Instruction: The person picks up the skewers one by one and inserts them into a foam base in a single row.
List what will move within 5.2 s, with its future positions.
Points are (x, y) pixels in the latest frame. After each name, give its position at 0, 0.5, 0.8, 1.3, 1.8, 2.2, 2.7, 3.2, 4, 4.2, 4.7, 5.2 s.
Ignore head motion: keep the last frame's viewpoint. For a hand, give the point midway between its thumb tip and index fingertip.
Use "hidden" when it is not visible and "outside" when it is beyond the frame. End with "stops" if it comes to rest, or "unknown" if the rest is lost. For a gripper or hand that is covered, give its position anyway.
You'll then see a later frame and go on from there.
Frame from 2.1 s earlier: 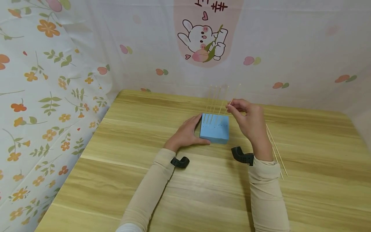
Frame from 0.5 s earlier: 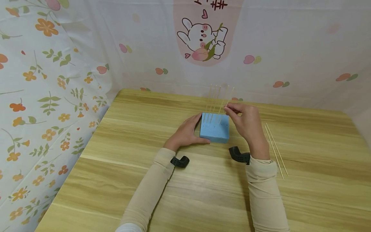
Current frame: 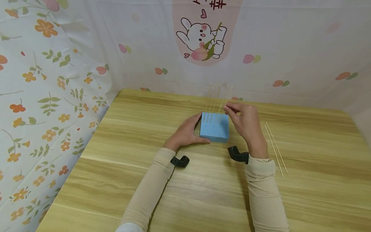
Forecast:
thin bamboo skewer: (277, 148) (277, 148) (277, 148) (277, 148) (277, 147) (276, 147) (278, 144) (276, 131) (242, 94) (238, 96) (233, 100) (231, 102)
right hand: (226, 107) (228, 109) (245, 122) (287, 145) (279, 152) (279, 153) (283, 151) (278, 132) (237, 104) (232, 107) (229, 109) (228, 111)

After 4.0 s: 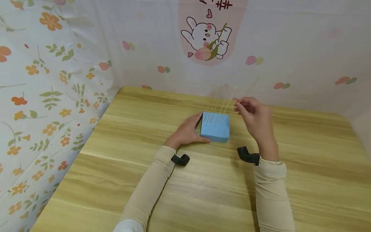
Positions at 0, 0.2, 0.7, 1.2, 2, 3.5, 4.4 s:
thin bamboo skewer: (245, 94) (241, 97) (236, 100) (233, 102) stops
right hand: (239, 105) (234, 107) (231, 110) (230, 111) (229, 111) (264, 137) (279, 150)

